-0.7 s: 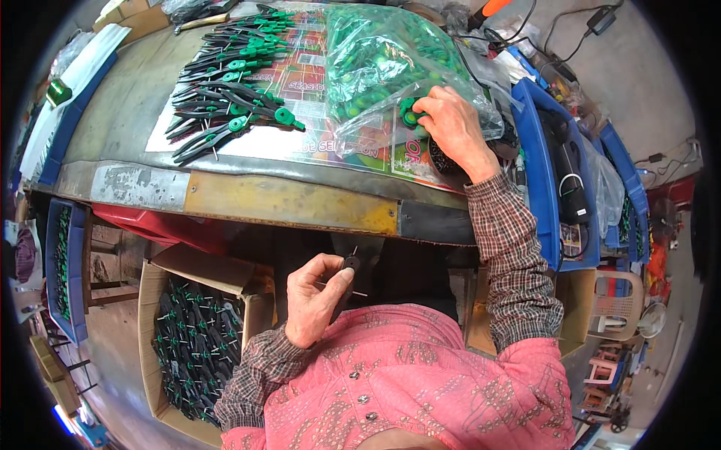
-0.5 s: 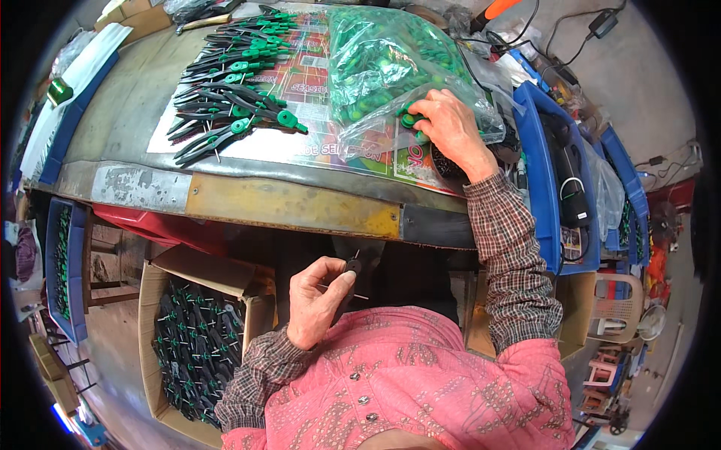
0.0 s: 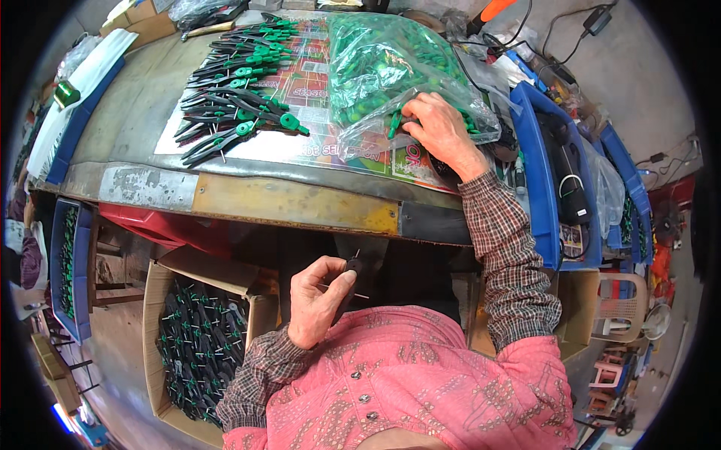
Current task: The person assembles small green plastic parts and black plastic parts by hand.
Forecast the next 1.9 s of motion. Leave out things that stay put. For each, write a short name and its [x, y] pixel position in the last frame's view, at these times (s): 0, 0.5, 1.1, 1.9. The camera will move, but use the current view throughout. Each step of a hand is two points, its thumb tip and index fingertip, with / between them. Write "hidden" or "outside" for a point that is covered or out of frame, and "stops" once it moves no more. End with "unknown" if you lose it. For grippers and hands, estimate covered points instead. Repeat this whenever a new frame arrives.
black plastic part with metal pins: [349, 284] [349, 287] [355, 291] [363, 297]
small green plastic part: [397, 123] [389, 132] [385, 253] [383, 269]
right hand: [409, 124]/[410, 116] [400, 129]/[398, 128] [393, 246]/[390, 236] [391, 260]/[386, 255]

